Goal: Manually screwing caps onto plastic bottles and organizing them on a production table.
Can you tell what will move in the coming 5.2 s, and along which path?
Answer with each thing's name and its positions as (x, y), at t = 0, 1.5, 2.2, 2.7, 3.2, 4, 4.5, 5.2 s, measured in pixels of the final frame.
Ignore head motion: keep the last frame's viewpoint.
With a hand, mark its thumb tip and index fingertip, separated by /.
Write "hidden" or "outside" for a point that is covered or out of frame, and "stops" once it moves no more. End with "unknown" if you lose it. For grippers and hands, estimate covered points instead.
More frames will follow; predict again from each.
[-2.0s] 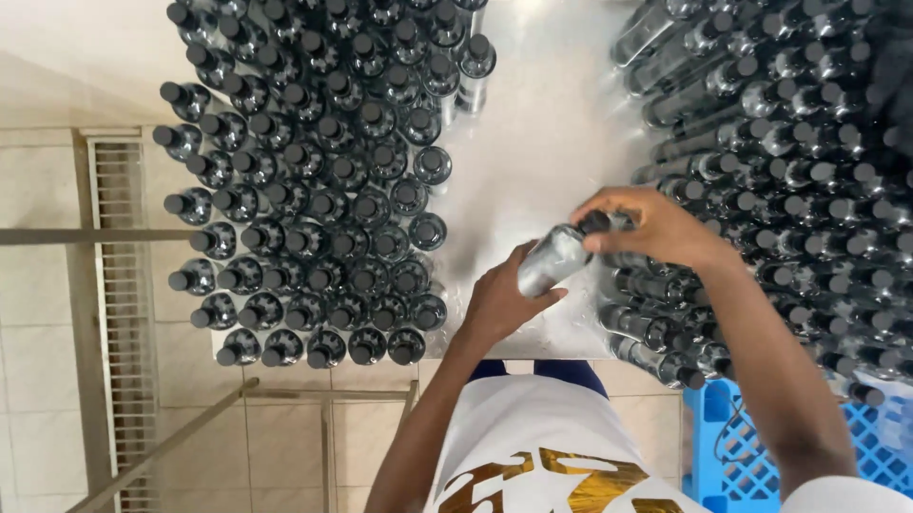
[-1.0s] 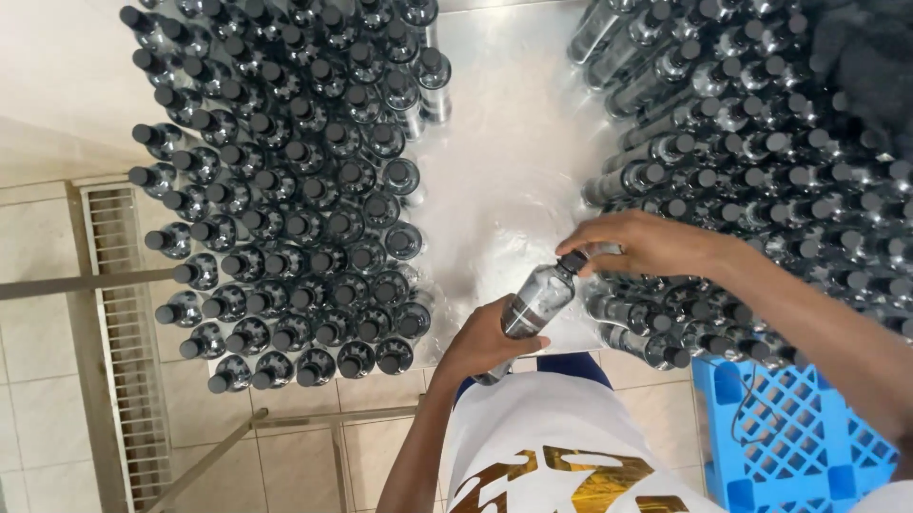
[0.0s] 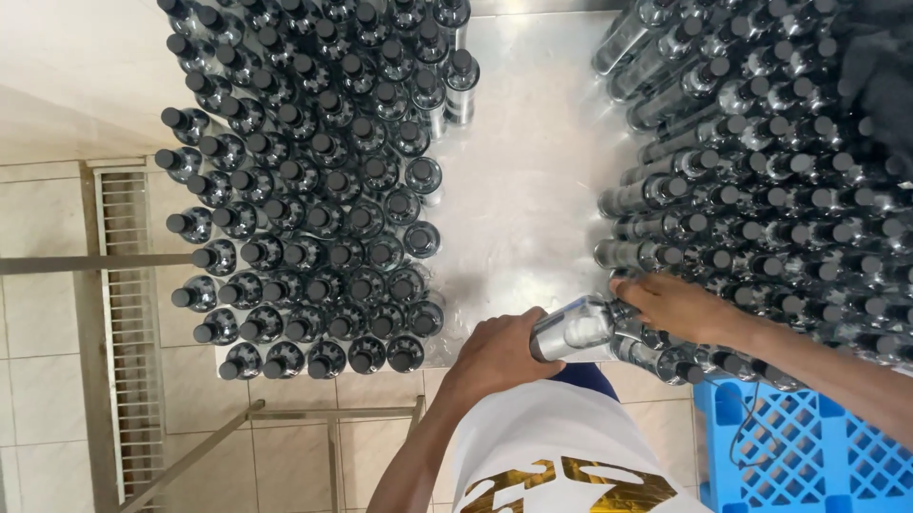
clear bottle with black cap: (562, 332) (512, 240) (449, 126) stops
clear bottle with black cap: hidden hidden hidden (640, 204) (600, 235) (503, 292) (531, 334) (545, 319)
left hand: (562, 369)/(544, 339) (500, 253)/(498, 223) (511, 330)/(495, 292) (521, 325)/(509, 287) (564, 323)/(535, 259) (526, 301)/(507, 298) (559, 368)/(547, 333) (547, 345)/(551, 303)
right hand: (610, 282)/(655, 310) (574, 220)/(561, 212) (438, 126)/(444, 113) (650, 182)/(665, 180) (600, 253)/(605, 237) (585, 266)/(580, 246) (595, 316)/(592, 299) (611, 281)/(655, 327)

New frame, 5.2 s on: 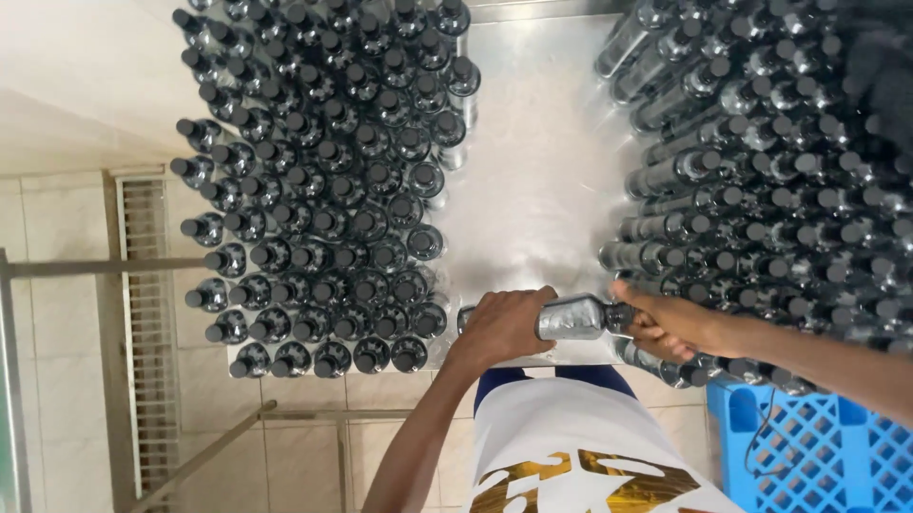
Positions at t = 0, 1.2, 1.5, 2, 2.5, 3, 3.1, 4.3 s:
clear bottle with black cap: (548, 319) (556, 379) (531, 290) (523, 181) (481, 118) stops
clear bottle with black cap: hidden hidden hidden hidden hidden (639, 254) (631, 271) (528, 316)
left hand: (550, 345)/(554, 303) (564, 410)/(549, 407) (540, 298)/(556, 254) (547, 271)/(502, 213) (559, 327)/(542, 276) (611, 303)/(593, 247) (630, 309)/(608, 243) (554, 334)/(541, 323)
right hand: (615, 282)/(659, 328) (634, 337)/(648, 336) (592, 284)/(605, 290) (512, 176)/(528, 162) (499, 130)/(507, 99) (638, 275)/(646, 255) (633, 292)/(631, 270) (597, 312)/(590, 289)

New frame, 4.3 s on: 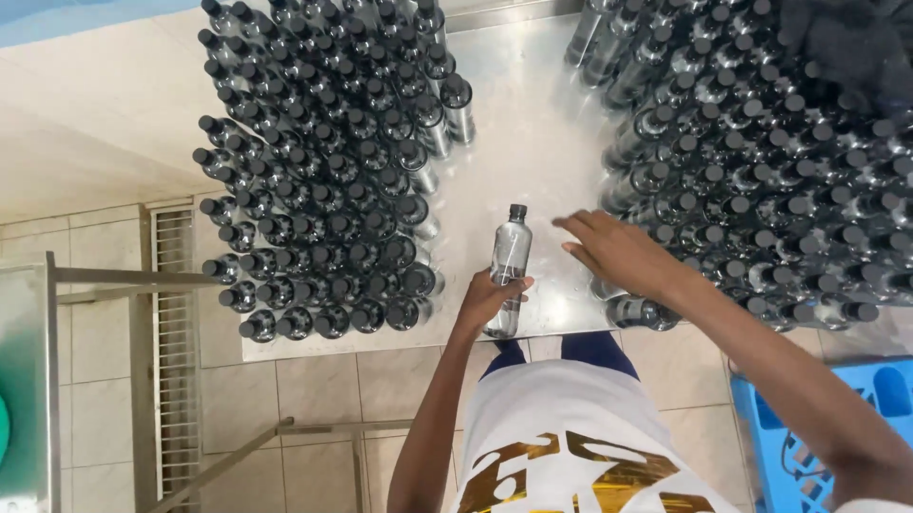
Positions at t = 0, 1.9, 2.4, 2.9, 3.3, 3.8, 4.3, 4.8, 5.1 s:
clear bottle with black cap: (508, 271) (540, 287) (478, 193) (435, 141) stops
clear bottle with black cap: hidden hidden hidden hidden (631, 188) (564, 229) (492, 277) (509, 267) (520, 267)
left hand: (532, 284)/(522, 280) (532, 296)/(528, 272) (517, 246)/(466, 213) (535, 308)/(507, 273) (529, 300)/(506, 265) (573, 276)/(533, 220) (511, 280)/(498, 279) (525, 272)/(514, 270) (542, 295)/(533, 273)
right hand: (561, 244)/(556, 228) (604, 256)/(608, 252) (481, 181)/(486, 169) (435, 149)/(440, 126) (652, 176)/(667, 162) (585, 234)/(587, 215) (606, 213)/(594, 204) (571, 223)/(564, 211) (561, 221)/(541, 210)

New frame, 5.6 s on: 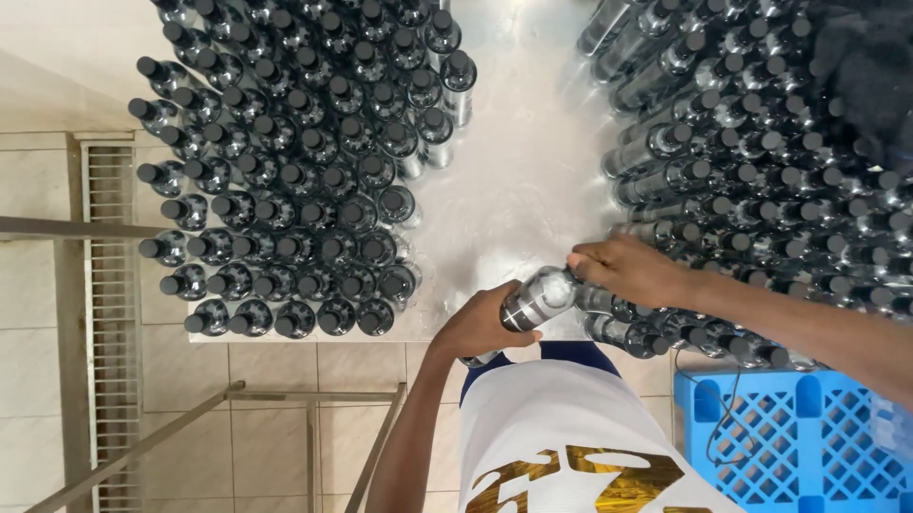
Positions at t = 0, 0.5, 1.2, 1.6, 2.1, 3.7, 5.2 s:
clear bottle with black cap: (525, 309) (521, 378) (524, 263) (461, 182) (430, 160) hidden hidden
left hand: (536, 343)/(533, 311) (509, 414)/(524, 415) (515, 263)/(519, 239) (491, 268)/(457, 235) (437, 381)/(424, 359) (363, 490)/(353, 490) (363, 491)/(357, 494)
right hand: (575, 263)/(582, 282) (588, 392)/(581, 331) (551, 224)/(581, 238) (452, 192)/(464, 174) (427, 154)/(440, 143) (595, 148)/(573, 132) unknown

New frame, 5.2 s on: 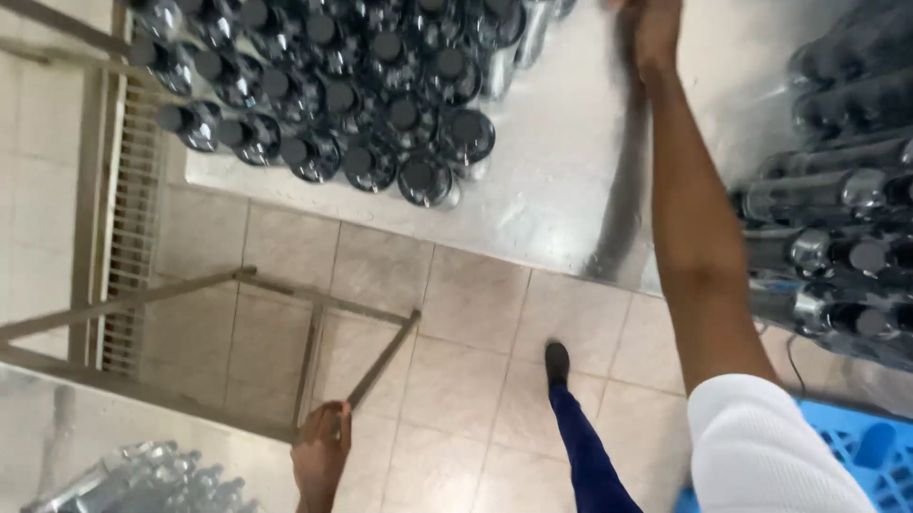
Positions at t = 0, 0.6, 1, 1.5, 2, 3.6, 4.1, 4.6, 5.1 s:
left hand: (346, 409)/(339, 411) (341, 405)/(335, 407) (337, 405)/(332, 407) (341, 416)/(333, 419) (337, 405)/(330, 408) (343, 403)/(334, 409) (335, 402)/(329, 409) (329, 399)/(321, 405) (345, 391)/(331, 399)

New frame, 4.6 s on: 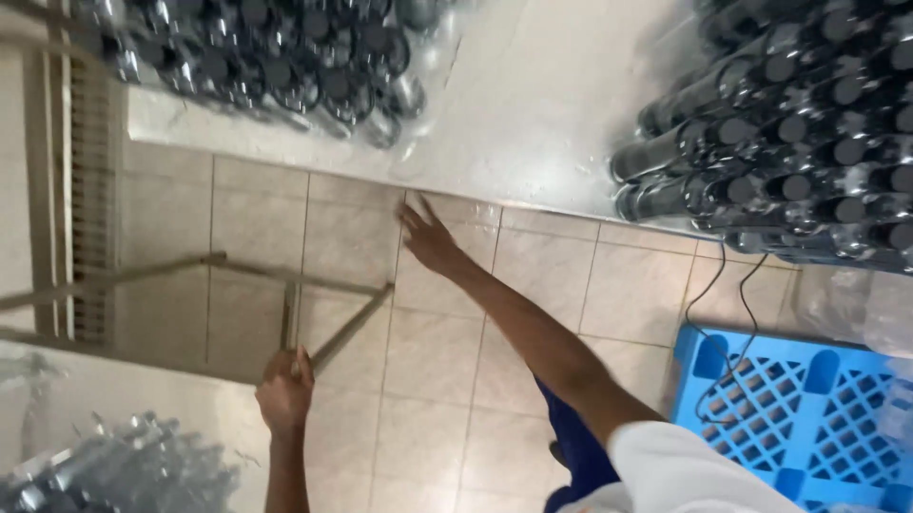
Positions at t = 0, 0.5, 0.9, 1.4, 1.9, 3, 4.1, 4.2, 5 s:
clear bottle with black cap: hidden hidden (748, 64) (685, 13) (583, 45) (685, 89) (563, 92) (564, 111) outside
left hand: (302, 347)/(295, 355) (317, 339)/(304, 348) (318, 339)/(310, 346) (563, 132)/(549, 76) (620, 52)/(595, 66) (703, 148)/(693, 133) (584, 114)/(586, 135) (565, 135)/(577, 159) (588, 37)/outside
right hand: (416, 257)/(409, 230) (647, 280)/(634, 258) (762, 73)/(778, 49) (681, 18)/outside outside outside/(799, 0) outside/(724, 5) (698, 38)/(718, 26) outside

